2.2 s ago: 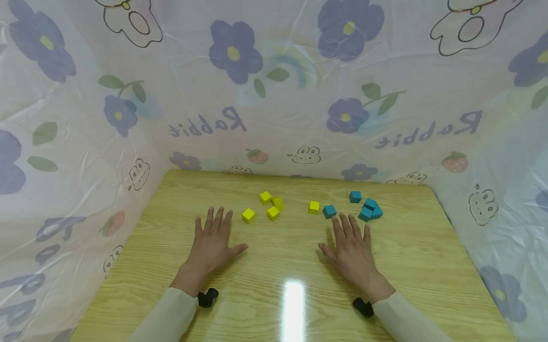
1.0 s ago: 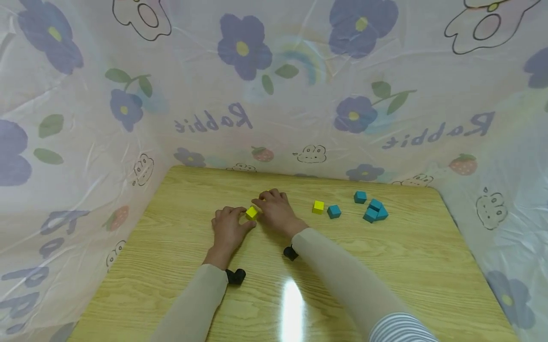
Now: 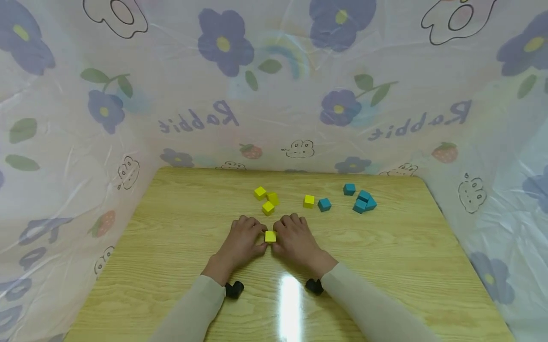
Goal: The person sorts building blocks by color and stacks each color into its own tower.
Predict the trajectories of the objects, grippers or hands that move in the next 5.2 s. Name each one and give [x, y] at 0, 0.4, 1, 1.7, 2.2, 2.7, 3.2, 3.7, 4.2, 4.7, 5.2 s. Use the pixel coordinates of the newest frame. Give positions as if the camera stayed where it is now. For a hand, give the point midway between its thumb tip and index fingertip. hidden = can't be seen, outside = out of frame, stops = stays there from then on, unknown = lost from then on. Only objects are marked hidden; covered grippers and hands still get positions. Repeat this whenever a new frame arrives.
yellow cube: [268, 207] [268, 207] [268, 207] [268, 207] [268, 207] [268, 207] [270, 209] [276, 229] stops
right hand: [278, 239] [278, 240] [277, 239] [268, 234] [279, 212] [274, 211] [277, 212] [282, 230] stops

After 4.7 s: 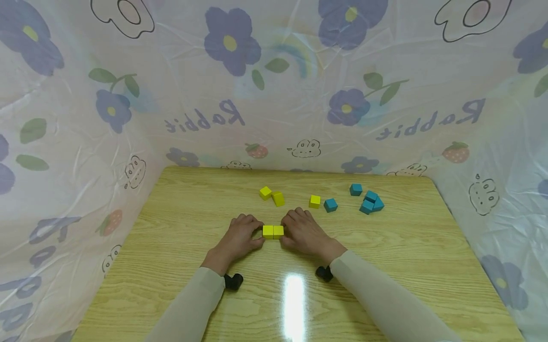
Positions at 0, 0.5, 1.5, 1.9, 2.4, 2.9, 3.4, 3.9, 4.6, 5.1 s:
yellow cube: [315, 201] [315, 201] [315, 201] [314, 202] [306, 203] [284, 214] [270, 225] stops
right hand: [285, 233] [285, 233] [319, 200] [320, 203] [313, 205] [290, 216] [275, 226] stops

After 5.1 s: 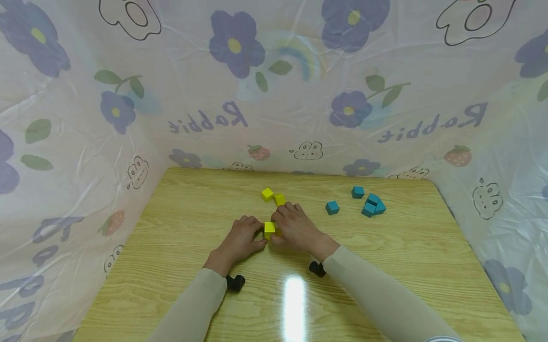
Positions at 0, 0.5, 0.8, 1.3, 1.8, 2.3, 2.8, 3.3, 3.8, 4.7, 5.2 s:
yellow cube: [267, 195] [267, 195] [267, 195] [267, 195] [266, 195] [269, 199] [276, 204] [283, 212] [284, 225] [280, 228] [280, 228]
right hand: [274, 230] [282, 205] [282, 196] [273, 195] [273, 197] [275, 199] [281, 205] [289, 213] [289, 226] [286, 230] [285, 230]

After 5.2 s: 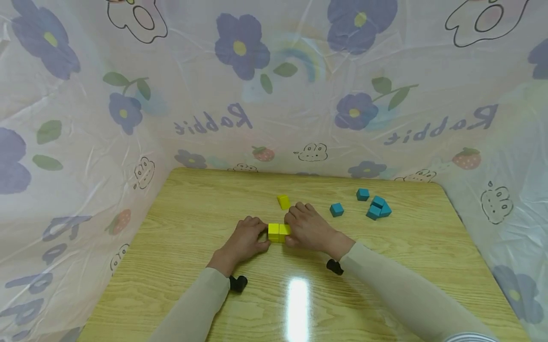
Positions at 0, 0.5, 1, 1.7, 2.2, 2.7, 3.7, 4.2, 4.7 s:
yellow triangular block: [283, 201] [283, 201] [282, 199] [282, 201] [284, 203] [284, 203] [281, 215] [276, 222] [275, 226]
right hand: [289, 232] [291, 203] [288, 200] [290, 199] [292, 203] [292, 203] [289, 215] [284, 225] [283, 227]

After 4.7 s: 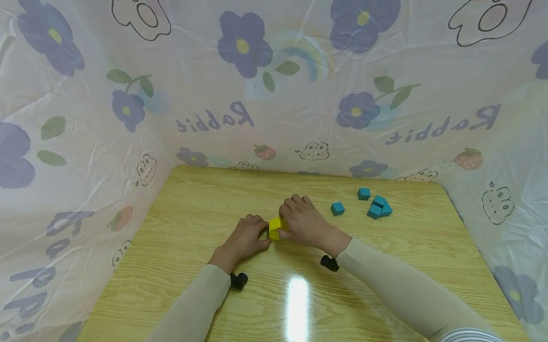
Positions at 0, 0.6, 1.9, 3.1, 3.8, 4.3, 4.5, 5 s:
blue cube: [337, 208] [337, 208] [337, 208] [337, 208] [337, 208] [339, 210] [338, 212] [334, 241]
left hand: [273, 236] [273, 236] [273, 237] [288, 218] [341, 220] [337, 212] [337, 215] [332, 242]
right hand: [284, 225] [285, 225] [283, 226] [319, 217] [357, 209] [345, 209] [345, 213] [342, 243]

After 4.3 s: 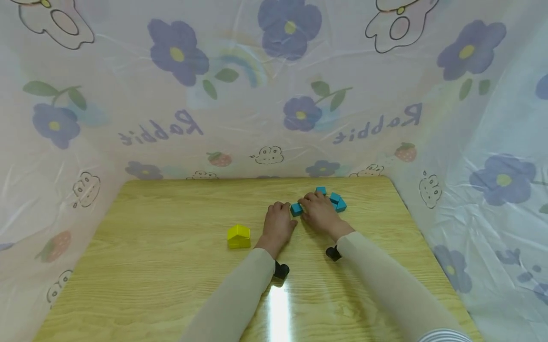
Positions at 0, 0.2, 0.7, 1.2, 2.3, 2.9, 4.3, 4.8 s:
blue cube: [296, 210] [296, 213] [291, 241] [281, 255] [277, 257] stops
blue cube: [330, 208] [330, 208] [330, 208] [330, 208] [330, 208] [330, 208] [330, 208] [320, 214]
left hand: [295, 213] [295, 215] [289, 242] [280, 259] [275, 261] stops
right hand: [302, 209] [302, 212] [298, 242] [287, 258] [284, 259] [285, 257] [339, 208] [327, 217]

